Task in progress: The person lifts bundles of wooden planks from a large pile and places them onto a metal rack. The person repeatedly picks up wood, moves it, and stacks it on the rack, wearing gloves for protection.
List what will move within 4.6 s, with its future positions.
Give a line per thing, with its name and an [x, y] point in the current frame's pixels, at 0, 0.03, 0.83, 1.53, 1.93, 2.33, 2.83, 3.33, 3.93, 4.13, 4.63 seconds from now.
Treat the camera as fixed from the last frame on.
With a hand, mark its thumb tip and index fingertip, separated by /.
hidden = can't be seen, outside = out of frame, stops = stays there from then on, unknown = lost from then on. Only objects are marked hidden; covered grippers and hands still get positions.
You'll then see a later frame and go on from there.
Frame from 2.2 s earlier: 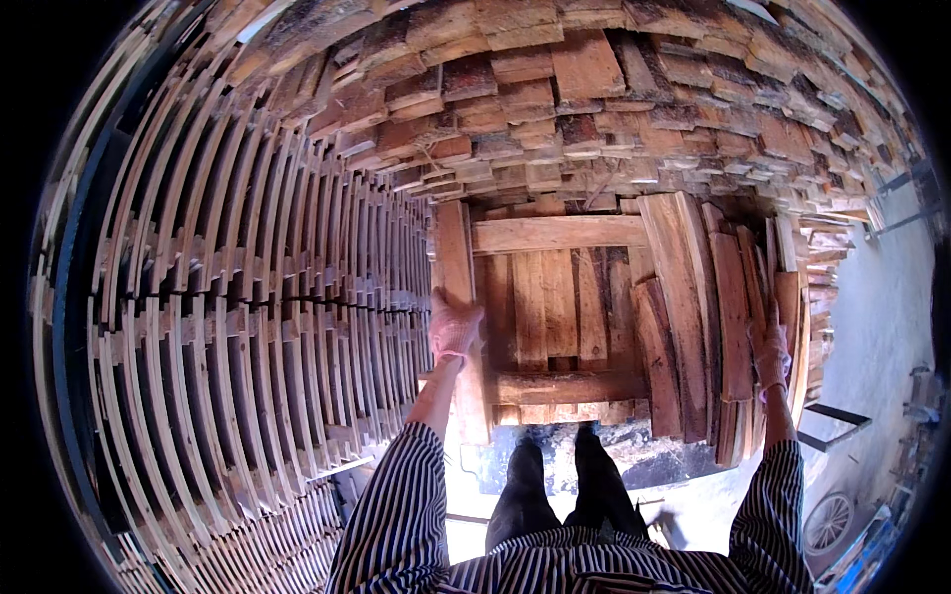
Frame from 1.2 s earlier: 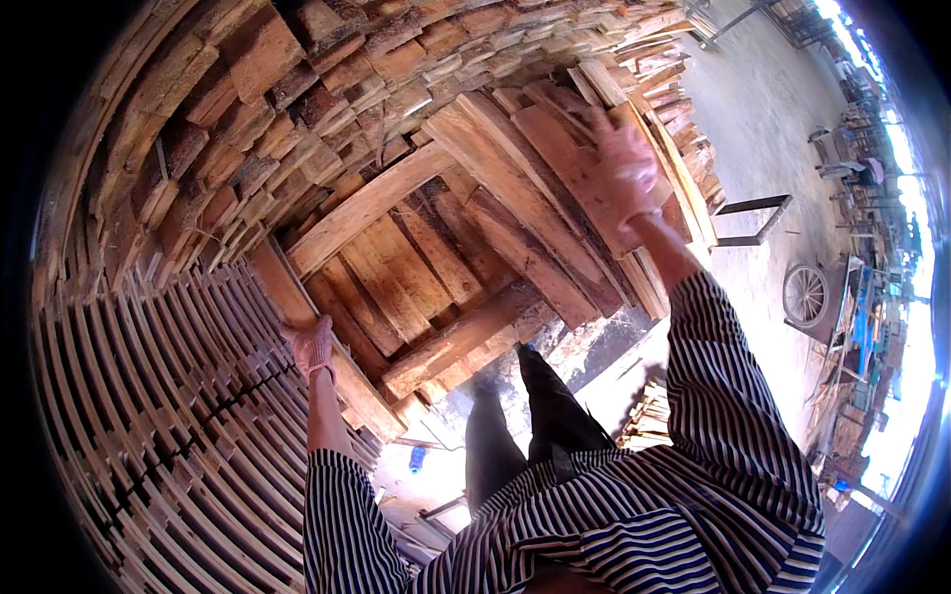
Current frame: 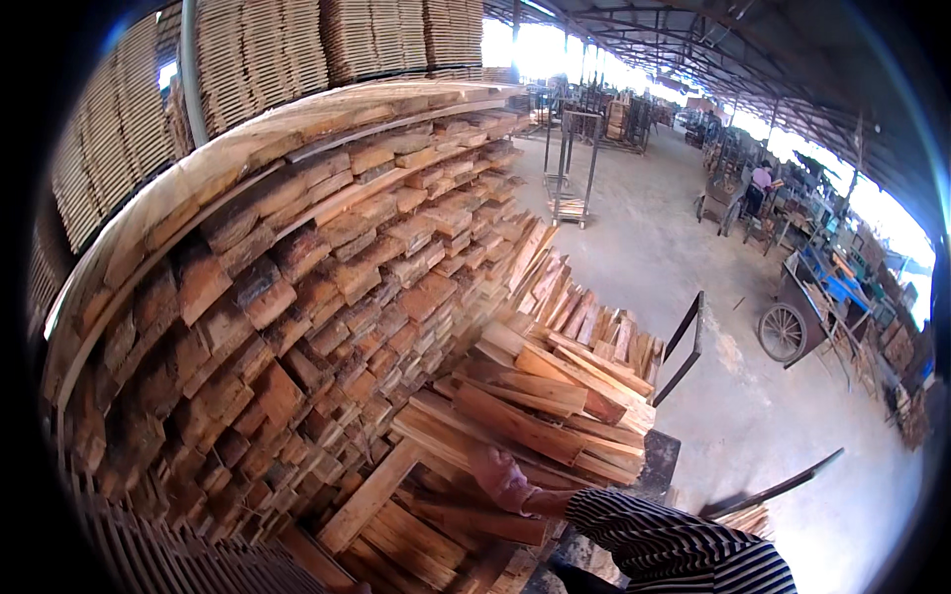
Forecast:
long tan plank: [319, 567] [316, 568] outside outside outside outside stops
long brown plank: [483, 463] [479, 467] [430, 554] outside stops
short tapered brown plank: [478, 518] [478, 518] [478, 518] [442, 529] [368, 562] [354, 569] stops
long light-brown plank: [490, 443] [490, 443] [490, 443] [490, 443] [490, 443] [480, 475] outside stops
short reddish plank: [517, 423] [517, 423] [517, 423] [517, 423] [517, 423] [517, 423] [517, 423] [459, 483] [401, 575] stops
long wide tan plank: hidden hidden hidden hidden hidden hidden [484, 473] [484, 473] [484, 473] [499, 463] [452, 522]
left hand: [372, 549]/[339, 553] [371, 548]/[339, 552] [373, 578]/[343, 591] [349, 583]/[334, 587] [365, 579]/[348, 583] [354, 579]/[334, 582] [351, 584]/[339, 588] [331, 593]/outside [337, 575]/[319, 580] [358, 572]/[340, 579] [355, 583]/[338, 588]
right hand: [483, 475]/[476, 457] [483, 480]/[476, 461] [435, 576]/[427, 539] [448, 547]/[438, 513] [355, 562]/[347, 533] [475, 484]/[469, 451] [414, 550]/[404, 521] [477, 502]/[467, 467] [472, 460]/[477, 427] [503, 483]/[498, 455] [456, 540]/[452, 508]

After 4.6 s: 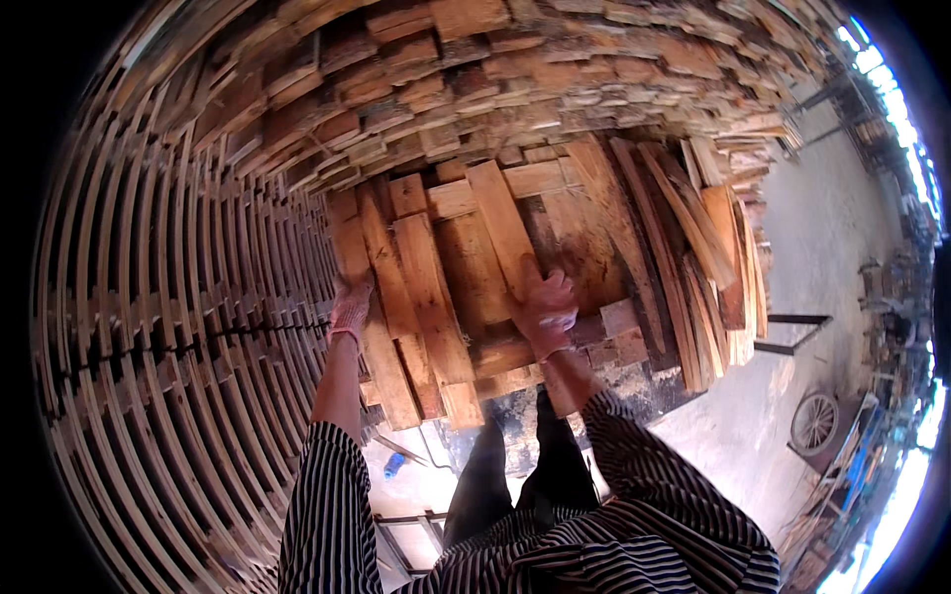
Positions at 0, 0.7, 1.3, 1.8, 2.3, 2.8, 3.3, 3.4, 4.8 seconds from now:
long wide tan plank: [520, 275] [488, 360] stops
long dark-ended plank: [624, 245] [610, 240] [549, 258] [549, 258] [549, 258] [504, 273] [537, 387] stops
short pointed plank: [688, 218] [688, 218] [688, 218] [626, 223] [453, 242] stops
short wide brown plank: hidden hidden hidden [668, 199] [668, 199] [668, 199] [686, 198] [671, 197] [506, 287]
left hand: [369, 274]/[347, 270] [351, 273]/[331, 270] [362, 270]/[344, 269] [344, 275]/[326, 268] [351, 282]/[336, 277] [376, 270]/[367, 265] [355, 262]/[337, 259] [347, 269]/[327, 265] [358, 265]/[337, 265]
right hand: [507, 295]/[531, 259] [610, 252]/[620, 213] [696, 227]/[727, 206] [603, 270]/[632, 226] [473, 260]/[491, 222] [500, 261]/[517, 227] [682, 230]/[702, 205] [670, 237]/[690, 207] [699, 317]/[721, 288]

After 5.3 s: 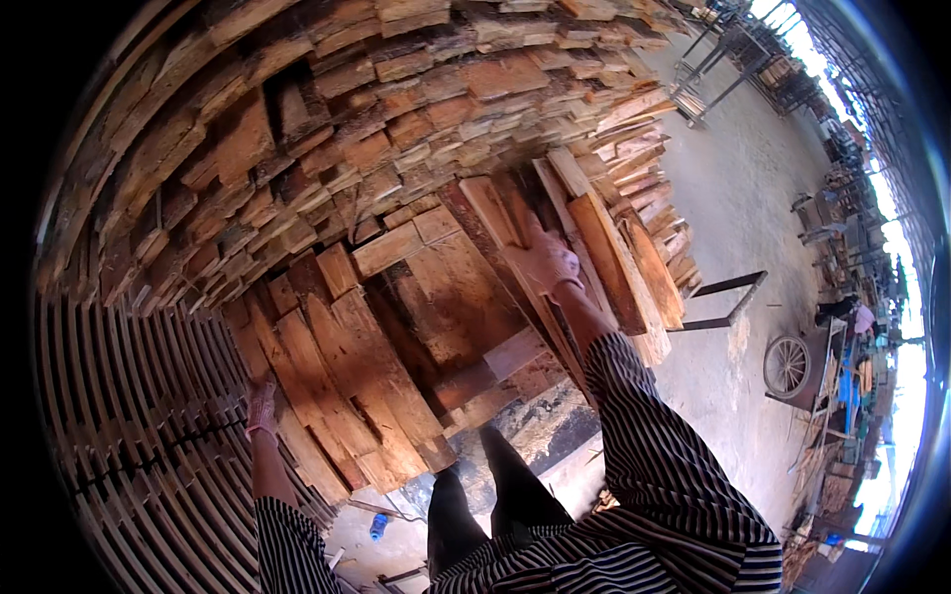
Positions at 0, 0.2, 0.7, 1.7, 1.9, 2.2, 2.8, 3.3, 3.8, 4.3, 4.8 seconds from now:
short orange dark-tipped plank: [523, 226] [526, 224] [377, 282] [392, 271] [396, 265] [359, 280] [359, 294] stops
long pinkish plank: [520, 267] [520, 267] [520, 267] [520, 267] [520, 267] [520, 267] [535, 296] [430, 315] [433, 329] stops
long dark bark-covered plank: hidden hidden hidden hidden hidden hidden hidden [516, 287] [517, 277] [410, 332] [444, 326]
left hand: [265, 375]/[256, 377] [273, 373]/[262, 370] [271, 374]/[259, 369] [280, 398]/[290, 381] [277, 394]/[285, 378] [269, 403]/[278, 396] [284, 386]/[251, 374] [380, 371]/[319, 305] [382, 369]/[322, 310] [371, 371]/[309, 315] [274, 391]/[273, 394]
right hand: [511, 251]/[528, 215] [510, 267]/[530, 220] [375, 312]/[394, 271] [422, 303]/[427, 301] [443, 301]/[437, 298] [405, 325]/[408, 313] [460, 288]/[484, 254] [412, 315]/[424, 278] [484, 290]/[501, 247] [399, 325]/[418, 288] [436, 327]/[459, 311]

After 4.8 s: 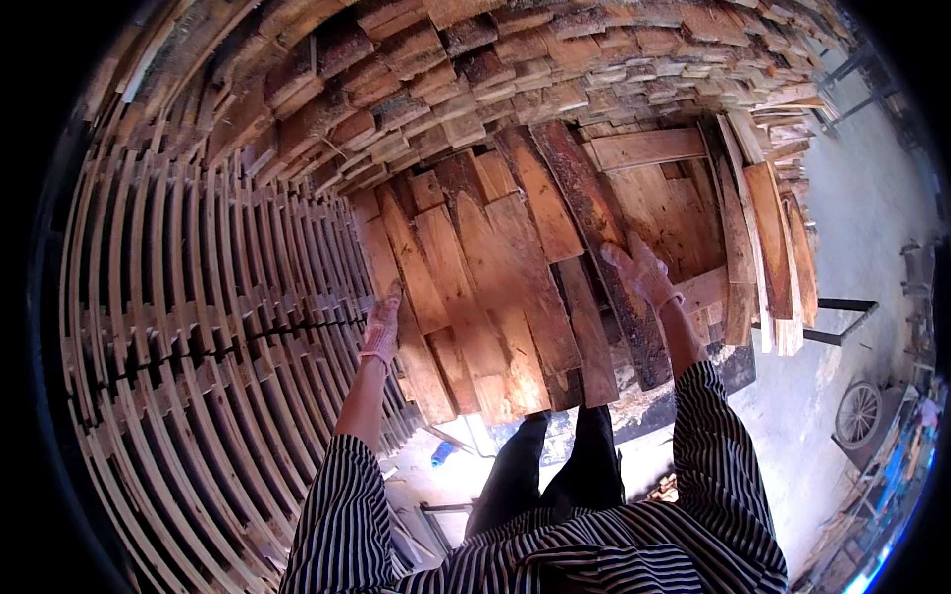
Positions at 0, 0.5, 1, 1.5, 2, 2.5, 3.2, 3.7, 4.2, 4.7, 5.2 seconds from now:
long dark bark-covered plank: [605, 252] [608, 251] [622, 257] [593, 238] [595, 259] [584, 252] [588, 254] [578, 253] [579, 252] [581, 250] [573, 239]
left hand: [391, 287]/[383, 293] [384, 278]/[390, 282] [379, 298]/[388, 281] [339, 352]/[353, 328] [399, 306]/[409, 289] [384, 313]/[388, 311] [367, 315]/[371, 317] [355, 272]/[347, 281] [442, 259]/[392, 228] [540, 280]/[519, 199] [536, 298]/[481, 212]
right hand: [601, 250]/[621, 241] [584, 255]/[609, 229] [599, 249]/[612, 222] [601, 236]/[615, 210] [598, 249]/[605, 224] [571, 262]/[588, 240] [568, 231]/[583, 228] [567, 197]/[572, 187] [613, 208]/[625, 196] [557, 222]/[583, 189] [546, 211]/[573, 179]

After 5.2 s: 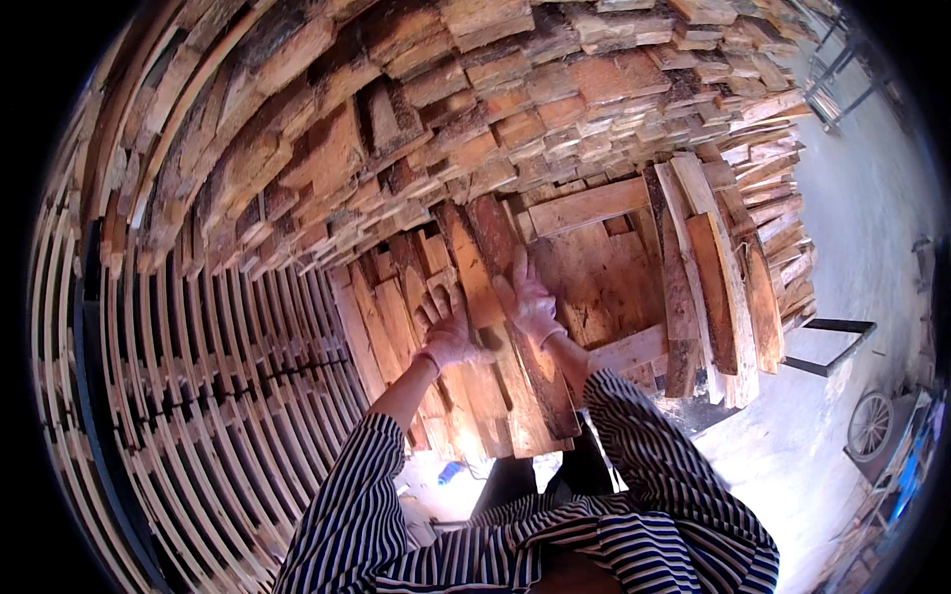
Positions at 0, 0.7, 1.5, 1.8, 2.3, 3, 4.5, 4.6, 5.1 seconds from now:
short pale bark-tipped plank: [676, 260] [666, 267] [567, 281] [595, 327] [663, 317] [465, 332] [471, 356] [461, 362] [458, 358]
short orange plank: [713, 293] [713, 293] [713, 293] [713, 293] [692, 301] [482, 337] [490, 356] [480, 359] [475, 370]
long pale plank: [692, 282] [692, 282] [692, 282] [692, 282] [692, 282] [584, 310] [568, 320] [558, 321] [585, 291]
left hand: [493, 362]/[449, 289] [485, 355]/[443, 286] [482, 330]/[450, 291] [603, 333]/[616, 330] [636, 311]/[655, 312] [487, 353]/[495, 344] [476, 371]/[456, 355] [497, 381]/[450, 362] [369, 345]/[360, 354]
right hand: [497, 289]/[525, 255] [674, 286]/[683, 258] [548, 333]/[576, 290] [702, 305]/[732, 290] [679, 303]/[691, 280] [576, 312]/[593, 277] [547, 314]/[563, 279] [546, 317]/[559, 281] [567, 260]/[588, 253]

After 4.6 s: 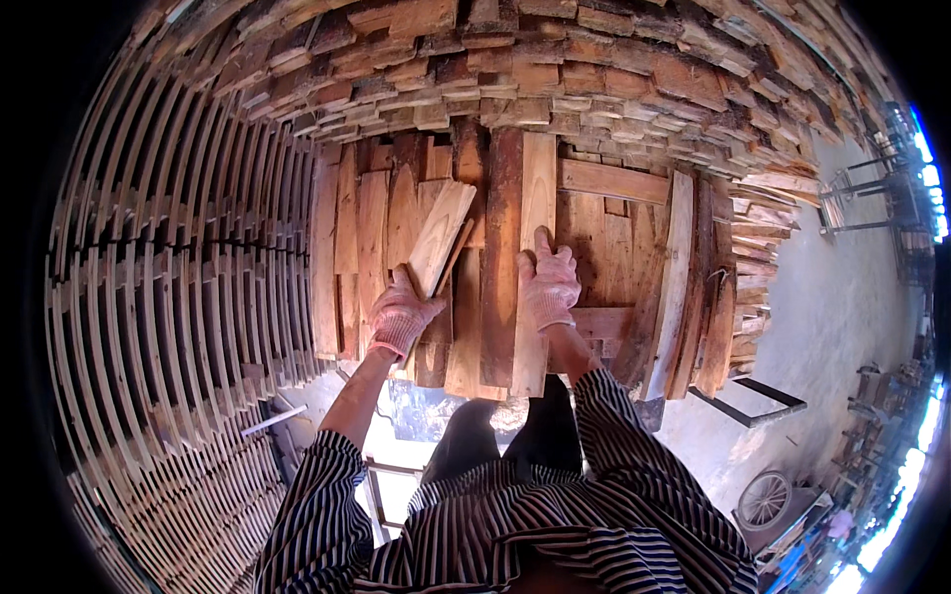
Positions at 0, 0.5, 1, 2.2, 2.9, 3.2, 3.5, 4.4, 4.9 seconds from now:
short pale bark-tipped plank: [426, 267] [431, 257] [431, 257] [431, 257] [431, 257] [400, 269] [425, 268] [483, 294] [570, 294]
short orange plank: [446, 272] [443, 277] [443, 277] [443, 277] [443, 277] [419, 282] [432, 287] [563, 289] [578, 286]
long pale plank: [535, 263] [566, 248] [524, 256] [545, 252] stops
long pale knotted plank: [675, 279] [675, 279] [675, 279] [568, 256] stops
long tan bark-edged plank: [649, 287] [649, 287] [649, 287] [649, 287] [646, 278] [658, 266] stops
left hand: [446, 306]/[403, 273] [324, 231]/[309, 240] [464, 167]/[444, 139] [527, 389]/[516, 315] [524, 389]/[511, 312] [419, 285]/[374, 243] [435, 271]/[401, 243] [478, 286]/[466, 266] [534, 270]/[540, 273]
right hand: [519, 259]/[543, 230] [554, 216]/[574, 220] [532, 233]/[555, 227] [558, 233]/[577, 213] [623, 273]/[657, 254] [599, 262]/[627, 234] [457, 310]/[478, 276] [560, 265]/[592, 244] [628, 285]/[664, 264]

